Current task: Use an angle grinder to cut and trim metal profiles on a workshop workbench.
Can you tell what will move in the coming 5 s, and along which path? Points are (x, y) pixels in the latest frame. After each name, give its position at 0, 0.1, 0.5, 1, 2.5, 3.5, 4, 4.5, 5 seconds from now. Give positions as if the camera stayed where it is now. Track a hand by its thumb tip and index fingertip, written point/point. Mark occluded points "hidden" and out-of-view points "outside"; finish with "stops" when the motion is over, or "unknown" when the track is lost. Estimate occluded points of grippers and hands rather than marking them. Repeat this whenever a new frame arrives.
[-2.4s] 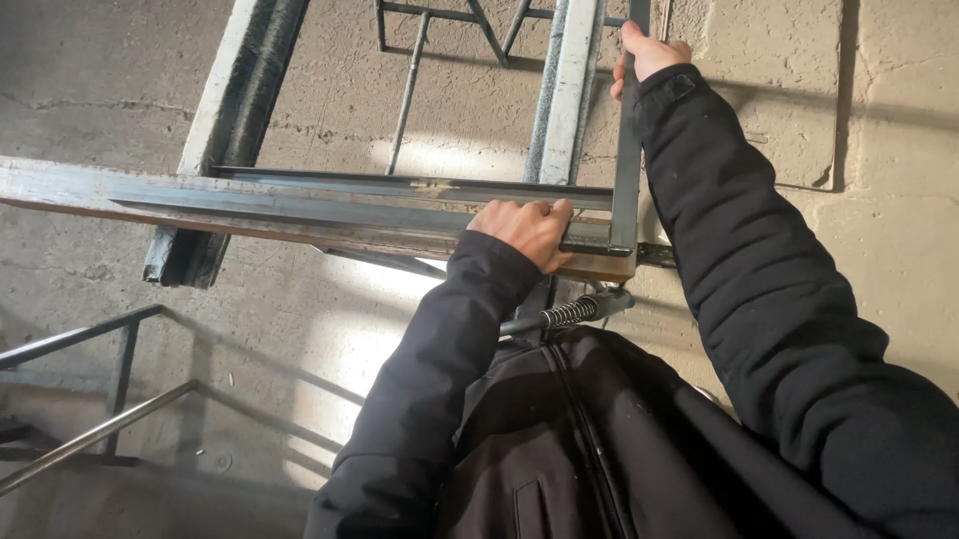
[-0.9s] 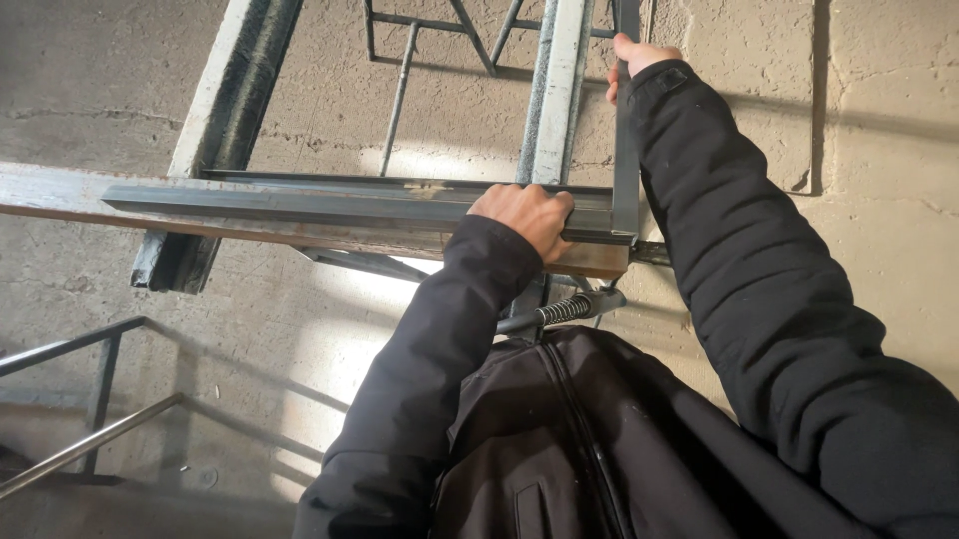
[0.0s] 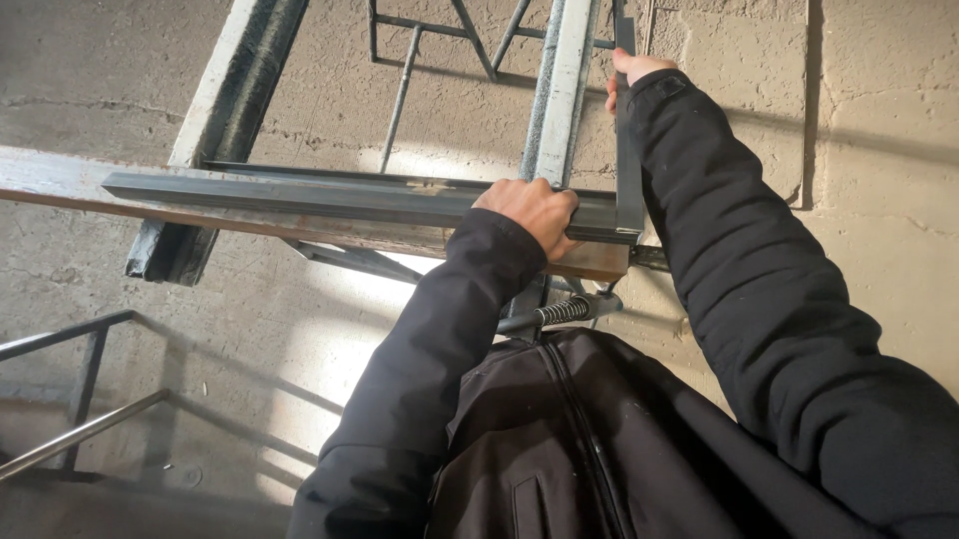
dark steel profile with mitred end: (367, 204) (367, 203) (365, 202) (364, 200) (234, 241) (329, 163) hidden hidden hidden
dark steel profile with mitred end: (628, 127) (629, 128) (630, 131) (631, 131) hidden (443, 222) stops
left hand: (569, 235)/(553, 216) (571, 235)/(554, 217) (571, 239)/(550, 215) (568, 232)/(553, 215) (513, 347)/(500, 312) (352, 177)/(354, 172) unknown

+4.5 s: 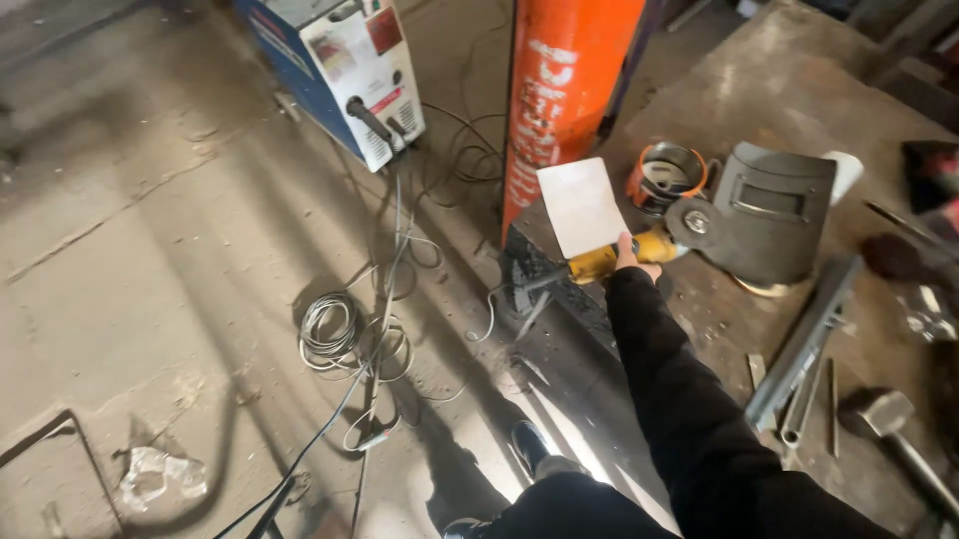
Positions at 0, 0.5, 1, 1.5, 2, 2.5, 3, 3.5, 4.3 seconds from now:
yellow angle grinder: (641, 250) (649, 276) (712, 303) (562, 372) (505, 377) (356, 430) (336, 500) (320, 522) (318, 532)
left hand: (469, 508)/(450, 474) (606, 316)/(582, 285) (679, 375)/(632, 347) outside outside outside outside outside outside
right hand: (618, 237)/(639, 262) (668, 337)/(649, 337) (682, 313)/(660, 306) (560, 329)/(542, 339) (520, 355)/(487, 349) (416, 438)/(386, 411) (405, 495)/(356, 450) (391, 507)/(337, 464) (393, 513)/(339, 468)

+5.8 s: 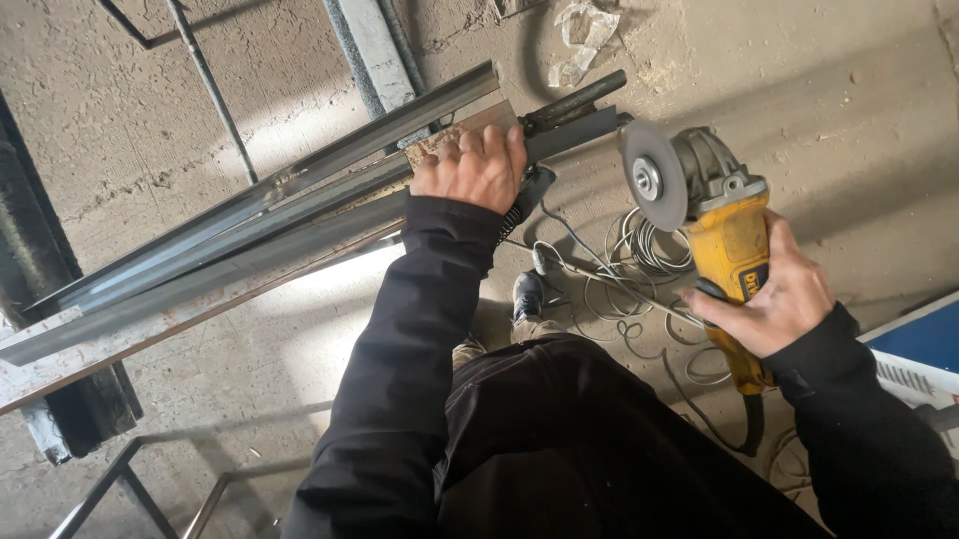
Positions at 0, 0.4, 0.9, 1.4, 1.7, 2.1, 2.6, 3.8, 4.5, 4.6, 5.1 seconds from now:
yellow angle grinder: (728, 247) (718, 235) (716, 229) (718, 228) (719, 224) stops
right hand: (689, 297)/(729, 220) (682, 290)/(734, 205) (679, 285)/(729, 206) (680, 285)/(735, 200) (681, 286)/(724, 206) (681, 284)/(734, 200) (683, 285)/(727, 211) (684, 281)/(741, 198) (686, 282)/(743, 199) (686, 284)/(735, 204) (686, 281)/(742, 198)

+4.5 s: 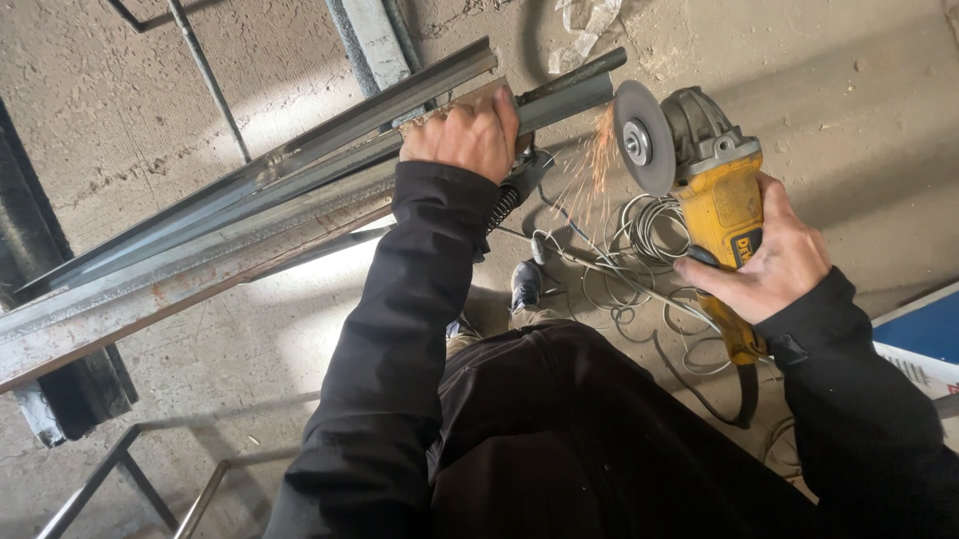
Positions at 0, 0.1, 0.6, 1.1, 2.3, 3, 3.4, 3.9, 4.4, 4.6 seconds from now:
right hand: (684, 267)/(743, 182) (684, 268)/(734, 186) (684, 265)/(741, 180) (688, 266)/(740, 183) (691, 265)/(729, 201) (693, 273)/(715, 240) (693, 271)/(712, 239) (699, 275)/(719, 230) (697, 277)/(716, 237) (700, 277)/(718, 243)

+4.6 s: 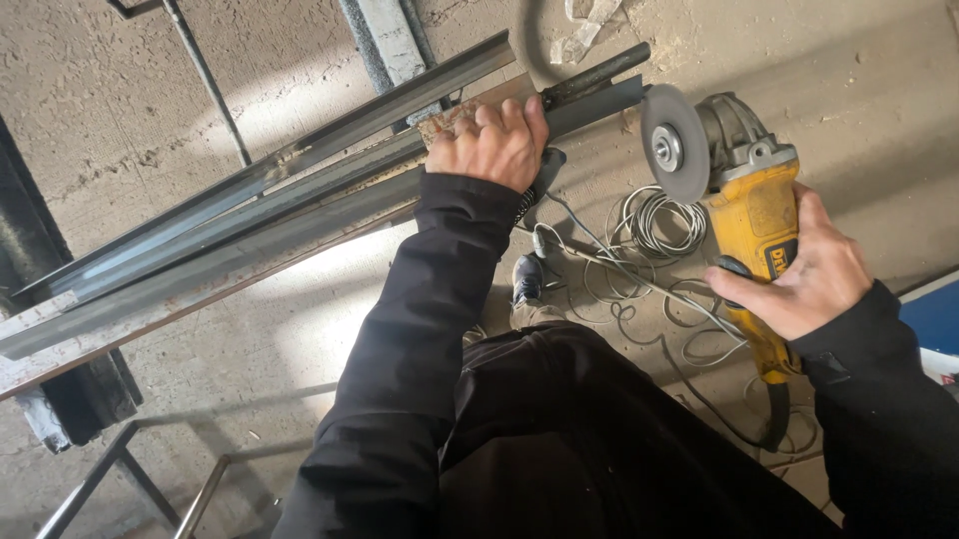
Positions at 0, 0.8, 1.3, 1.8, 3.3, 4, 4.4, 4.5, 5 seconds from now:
yellow angle grinder: (752, 217) (750, 213) (754, 209) (756, 206) (764, 197) (767, 192) (770, 183) (769, 182) (772, 174)
right hand: (717, 280)/(735, 244) (716, 278)/(737, 240) (719, 278)/(737, 246) (719, 273)/(737, 234) (722, 268)/(742, 227) (721, 261)/(744, 198) (722, 261)/(742, 213) (722, 260)/(742, 210) (726, 253)/(750, 200)

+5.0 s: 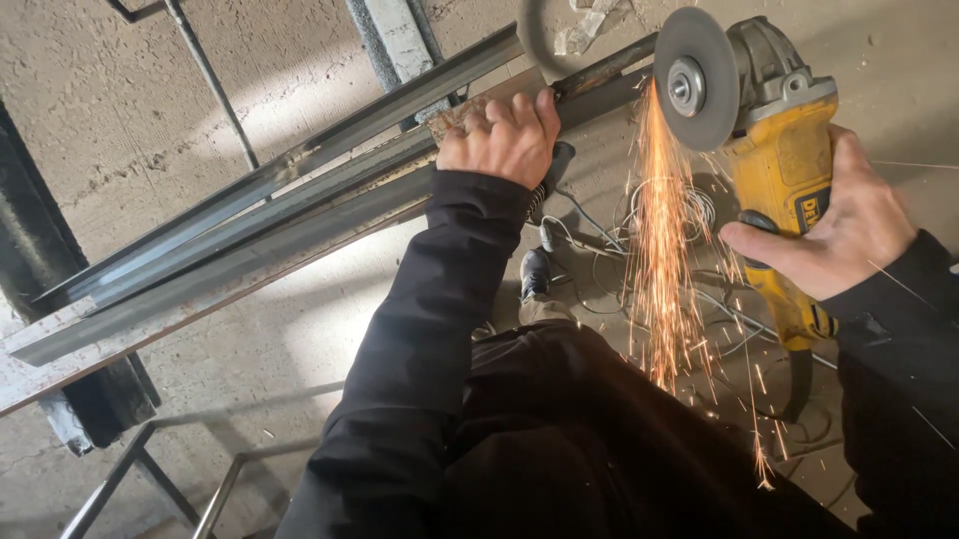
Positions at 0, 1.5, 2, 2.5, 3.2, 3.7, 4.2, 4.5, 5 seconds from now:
yellow angle grinder: (781, 160) (779, 188) (784, 163) (777, 177) (779, 166) (779, 177) (777, 187) (782, 173) (785, 160)
right hand: (734, 242)/(759, 187) (737, 264)/(760, 227) (738, 245)/(772, 174) (737, 254)/(768, 184) (742, 249)/(762, 208) (741, 258)/(756, 226) (743, 262)/(771, 204) (747, 255)/(766, 216) (747, 245)/(775, 201)

